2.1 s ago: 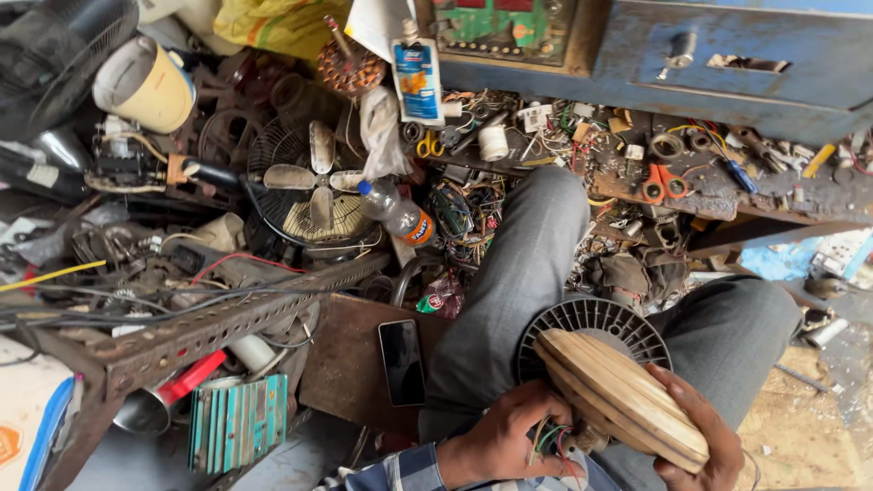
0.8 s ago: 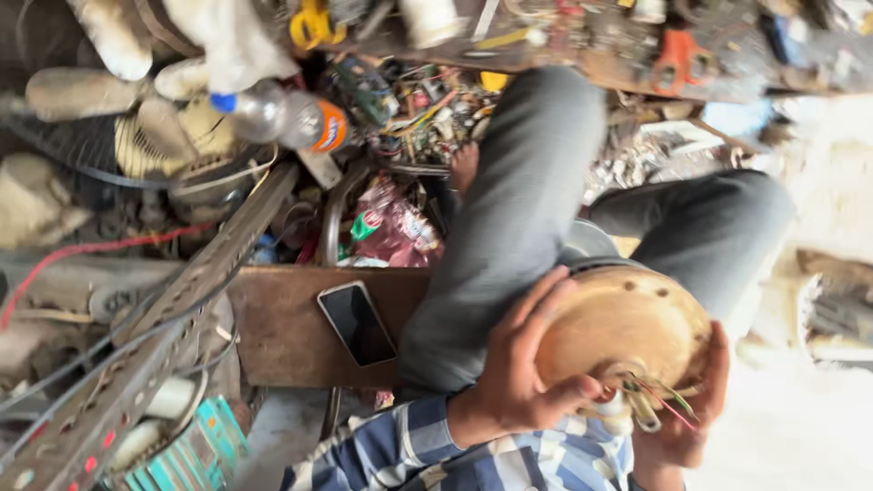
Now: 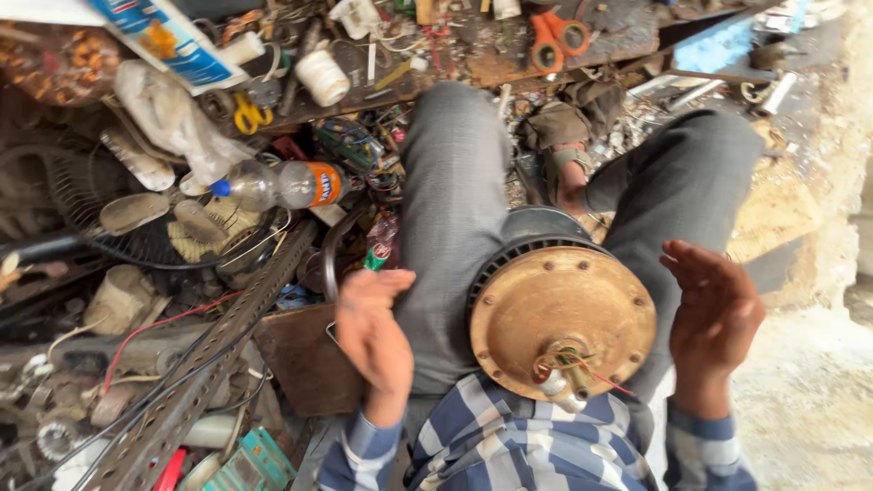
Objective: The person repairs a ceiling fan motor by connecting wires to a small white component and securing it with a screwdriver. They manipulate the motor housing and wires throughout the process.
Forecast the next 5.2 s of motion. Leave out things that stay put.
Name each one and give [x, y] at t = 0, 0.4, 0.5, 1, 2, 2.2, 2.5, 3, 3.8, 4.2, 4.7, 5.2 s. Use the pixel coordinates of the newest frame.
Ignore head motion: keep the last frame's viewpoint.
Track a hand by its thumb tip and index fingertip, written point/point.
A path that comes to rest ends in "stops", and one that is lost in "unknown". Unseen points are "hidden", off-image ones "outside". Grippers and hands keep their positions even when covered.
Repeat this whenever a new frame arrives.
round tan ceiling fan motor: [562, 322] [606, 327] [624, 332] [655, 331] [567, 293] [554, 308] [556, 299] [551, 328] [573, 381] [589, 358] [577, 346] [583, 345]
left hand: [375, 310]/[368, 268] [315, 286]/[320, 264] [302, 284]/[310, 261] [265, 301]/[279, 276] [354, 299]/[380, 274] [498, 272]/[494, 227] [534, 260]/[528, 209] [520, 272]/[519, 225] [501, 285]/[499, 235] [491, 278]/[490, 238] [468, 268]/[468, 236] [460, 268]/[460, 235]
right hand: [752, 307]/[697, 254] [704, 288]/[644, 254] [732, 288]/[661, 257] [752, 271]/[687, 250] [622, 193]/[590, 190] [610, 186]/[585, 178] [602, 172]/[588, 153] [582, 185]/[570, 169] [606, 14]/outside outside [609, 2]/outside [593, 4]/outside

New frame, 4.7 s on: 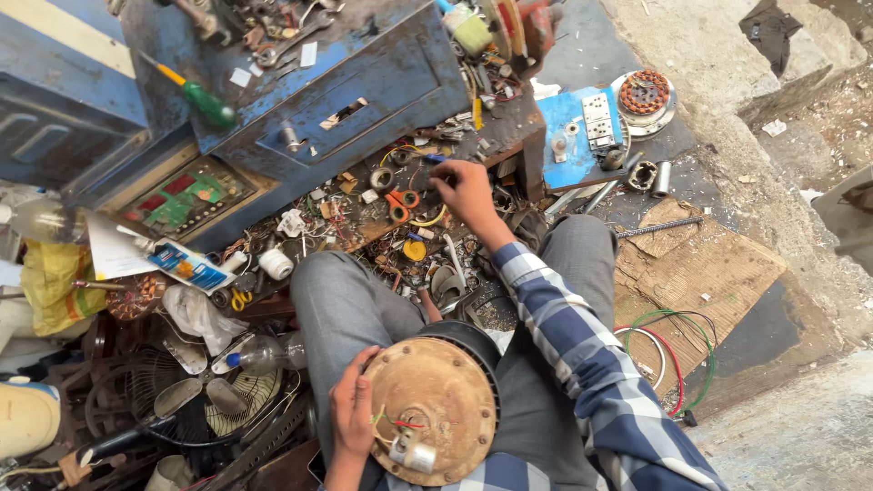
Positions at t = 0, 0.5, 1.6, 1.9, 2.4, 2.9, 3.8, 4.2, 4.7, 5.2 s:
round tan ceiling fan motor: [427, 409] [433, 407] [351, 376] stops
blue-handled screwdriver: [431, 158] [431, 158] [431, 158] [431, 158] [431, 158] [431, 158] [431, 158] [431, 158] [444, 166] [317, 255]
small off-white wired component: hidden hidden hidden hidden outside outside [373, 249] [349, 245] [313, 228] [313, 229]
left hand: [364, 372]/[375, 350] [357, 373]/[372, 353] [418, 229]/[416, 220] [414, 226]/[414, 222] [403, 207]/[407, 224] [402, 207]/[410, 211] [346, 229]/[356, 229] [325, 230]/[335, 234] [283, 216]/[295, 220] [280, 219]/[293, 221]
right hand: [432, 180]/[433, 172] [423, 184]/[426, 177] [448, 217]/[446, 225] [445, 216]/[445, 226] outside outside [389, 238]/[384, 241] [426, 205]/[422, 199] [449, 176]/[450, 173] [355, 269]/[333, 258]

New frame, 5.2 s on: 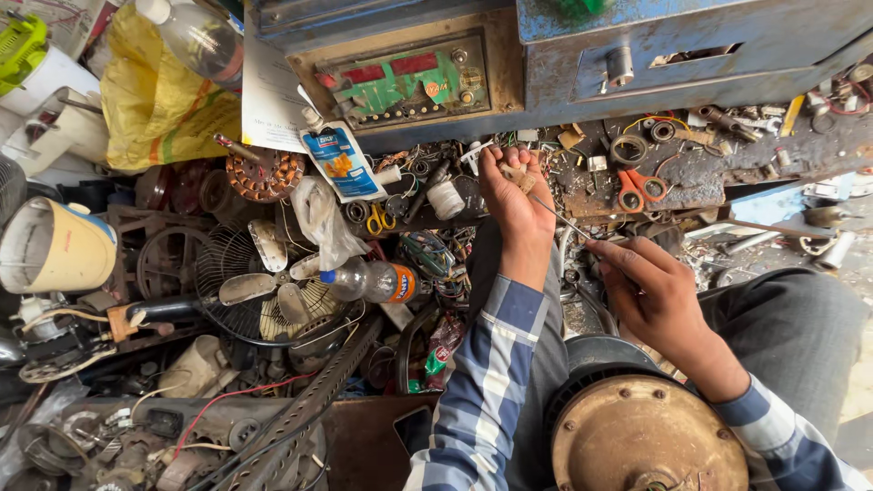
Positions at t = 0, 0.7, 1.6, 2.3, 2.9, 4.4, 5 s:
blue-handled screwdriver: [584, 235] [586, 237] [559, 241] [557, 246] [560, 248] [574, 196] [608, 179]
small off-white wired component: [520, 179] [522, 177] [510, 177] [511, 179] [511, 177] [542, 196] [557, 174]
left hand: [483, 151]/[499, 159] [485, 148]/[502, 157] [470, 149]/[488, 161] [470, 149]/[488, 161] [468, 151]/[486, 160] [520, 144]/[534, 165] [522, 147]/[540, 159]
right hand: [607, 265]/[590, 242] [604, 257]/[595, 231] [573, 258]/[572, 237] [574, 252]/[573, 238] [568, 255]/[569, 233] [551, 211]/[566, 205] [586, 191]/[596, 190]

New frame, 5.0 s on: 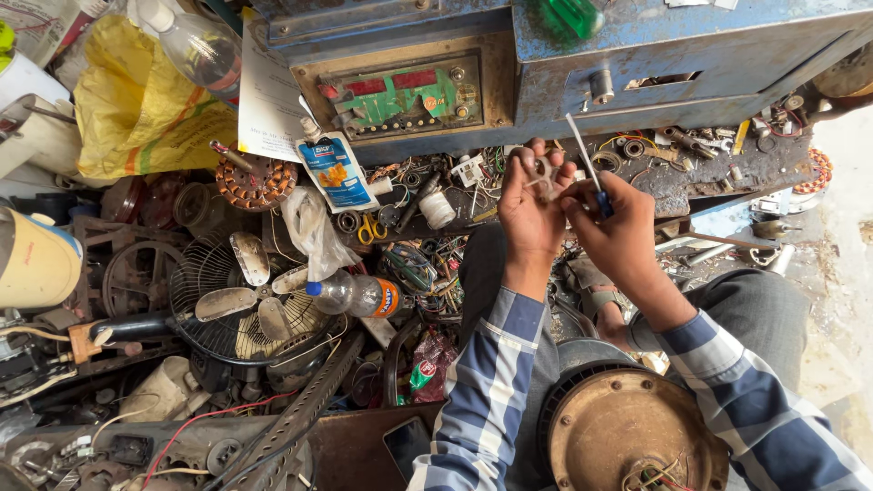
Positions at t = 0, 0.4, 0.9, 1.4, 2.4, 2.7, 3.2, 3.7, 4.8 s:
blue-handled screwdriver: [596, 184] [588, 247] [582, 248] [570, 240] [567, 242] stops
small off-white wired component: [544, 184] [521, 193] [519, 193] [518, 192] [516, 192] [515, 190] stops
left hand: [512, 159]/[528, 170] [483, 164]/[495, 174] [481, 163]/[494, 174] [481, 163]/[492, 174] [475, 164]/[490, 175] stops
right hand: [571, 200]/[579, 199] [586, 257]/[583, 237] [581, 256]/[576, 240] [580, 248]/[573, 239] [577, 252]/[570, 243] [578, 248]/[568, 240] [577, 240]/[567, 243] stops

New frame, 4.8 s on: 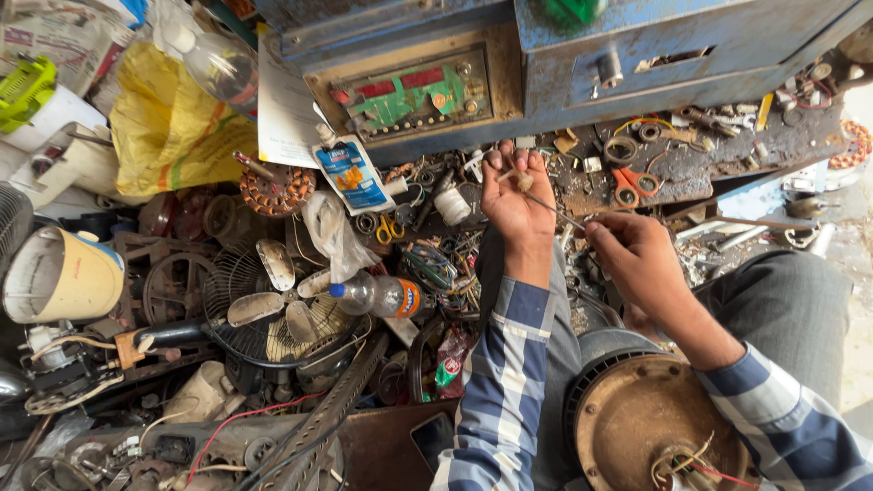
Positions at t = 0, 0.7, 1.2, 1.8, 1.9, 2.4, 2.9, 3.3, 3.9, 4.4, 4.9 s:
blue-handled screwdriver: [581, 225] [581, 233] [594, 237] [583, 181] [620, 165] [670, 156] [620, 179] [660, 163] [600, 152] [581, 144] [531, 133]
small off-white wired component: [522, 181] [523, 181] [528, 182] [563, 172] [580, 151] [594, 170] hidden hidden hidden hidden hidden
left hand: [482, 158]/[497, 167] [483, 157]/[497, 168] [493, 154]/[504, 165] [518, 156]/[533, 161] [517, 156]/[531, 159] [530, 148]/[543, 155] [513, 152]/[527, 157] [513, 152]/[526, 159] [502, 156]/[516, 166] [494, 172]/[506, 176] [503, 158]/[516, 167]
right hand: [592, 227]/[583, 233] [578, 236]/[585, 204] [585, 238]/[588, 226] [575, 194]/[583, 180] [601, 183]/[607, 173] [652, 160]/[649, 163] [620, 183]/[617, 170] [644, 170]/[648, 167] [593, 156]/[597, 146] [556, 159]/[566, 140] [540, 156]/[543, 139]

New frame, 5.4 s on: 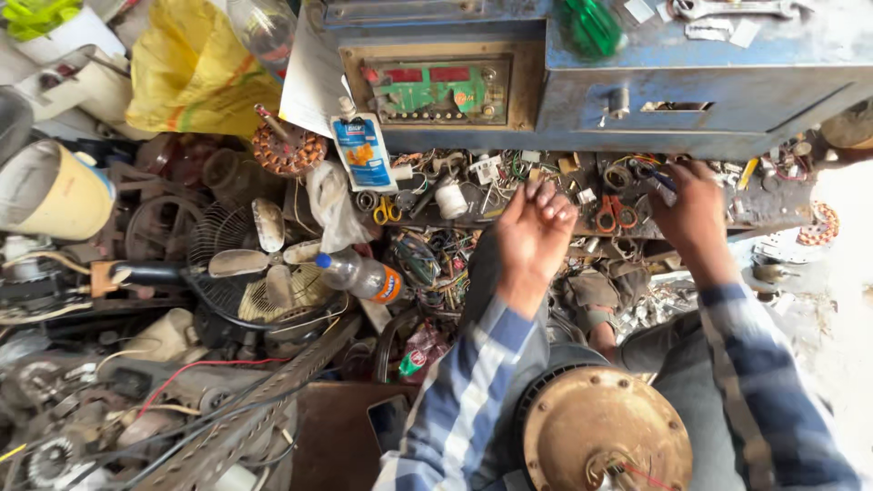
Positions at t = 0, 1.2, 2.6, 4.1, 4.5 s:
left hand: [522, 181]/[529, 197] outside outside outside outside
right hand: [655, 184]/[666, 162] outside outside outside outside

